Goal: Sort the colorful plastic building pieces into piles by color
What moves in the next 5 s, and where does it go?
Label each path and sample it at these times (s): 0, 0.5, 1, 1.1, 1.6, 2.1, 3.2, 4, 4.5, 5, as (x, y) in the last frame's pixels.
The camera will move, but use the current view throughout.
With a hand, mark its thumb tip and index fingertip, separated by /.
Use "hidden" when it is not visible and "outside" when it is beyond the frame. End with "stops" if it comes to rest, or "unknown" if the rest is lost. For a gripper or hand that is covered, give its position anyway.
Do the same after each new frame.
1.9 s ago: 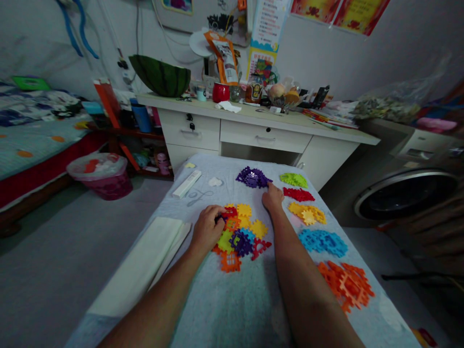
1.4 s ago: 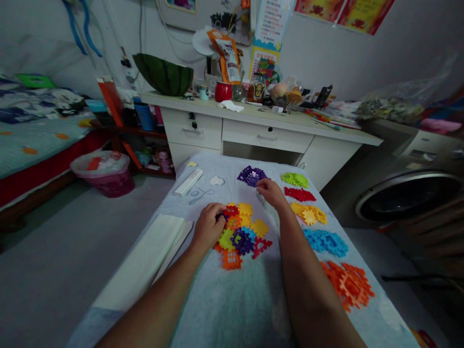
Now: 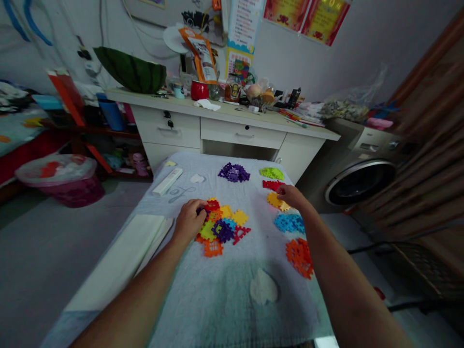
yellow toothed plastic piece: (240, 217) (240, 217) (240, 217) (240, 217) (273, 197) (288, 200) hidden hidden hidden hidden
red triangular plastic piece: (240, 233) (240, 233) (240, 233) (240, 233) (240, 233) (240, 233) (240, 232) (266, 186) (280, 185) hidden
right hand: (281, 198)/(278, 197) (247, 219)/(243, 211) (244, 221)/(240, 212) (244, 221)/(241, 212) (277, 193)/(277, 190) (295, 199)/(295, 197) (242, 238)/(242, 231) (267, 189)/(269, 188) (278, 181)/(281, 183) (275, 181)/(274, 180)

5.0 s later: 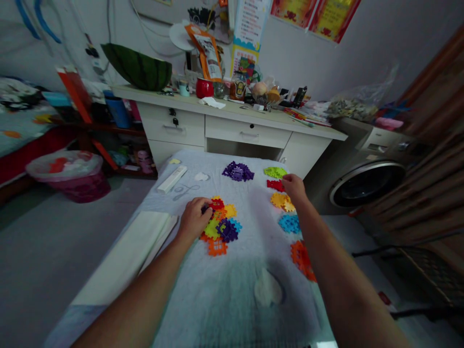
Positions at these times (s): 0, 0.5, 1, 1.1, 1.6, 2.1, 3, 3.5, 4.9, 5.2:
purple openwork plastic piece: (225, 228) (225, 227) (235, 211) (237, 209) (245, 189) (242, 171) hidden hidden hidden hidden
red toothed plastic piece: (217, 204) (217, 204) (217, 204) (217, 204) (217, 204) (217, 204) (218, 204) (223, 199) (281, 184) hidden
right hand: (280, 180)/(279, 180) (226, 240)/(225, 222) (237, 216)/(237, 213) (240, 212)/(239, 211) (249, 189)/(249, 185) (247, 170)/(250, 166) (225, 210)/(221, 201) (231, 200)/(226, 200) (286, 184)/(284, 184) (261, 186)/(258, 186)

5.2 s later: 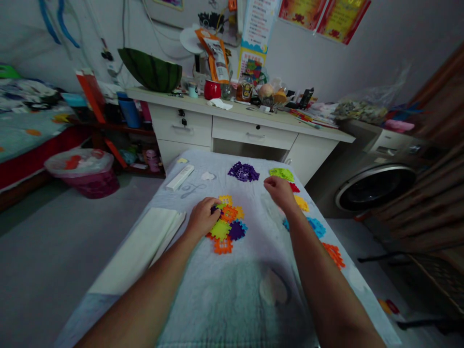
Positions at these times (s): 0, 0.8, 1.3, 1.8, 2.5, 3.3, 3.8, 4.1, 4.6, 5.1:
orange square plastic piece: (229, 213) (231, 211) (246, 207) (245, 207) (236, 204) (302, 235) (324, 252) hidden hidden hidden
solid purple plastic piece: (236, 230) (236, 230) (236, 230) (236, 230) (236, 230) (236, 230) (236, 230) (236, 230) (237, 231) (242, 222)
right hand: (266, 186)/(264, 186) (240, 210)/(239, 208) (247, 205)/(247, 202) (249, 203)/(251, 202) (240, 211)/(236, 205) (304, 228)/(299, 225) (317, 247)/(309, 246) (287, 237)/(282, 231) (237, 240)/(231, 226) (246, 222)/(243, 227)

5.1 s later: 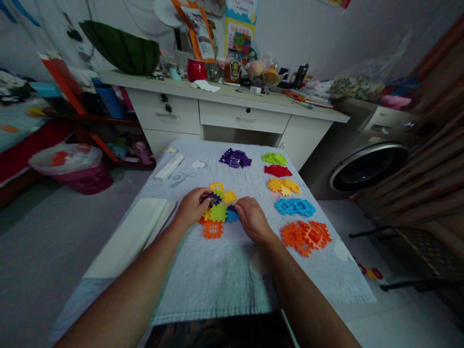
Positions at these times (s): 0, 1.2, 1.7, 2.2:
solid purple plastic piece: (233, 207) (240, 165) (234, 161) (234, 161)
right hand: (235, 206)/(233, 211) (240, 167)/(238, 161) (240, 165)/(240, 161) (221, 197)/(217, 191)

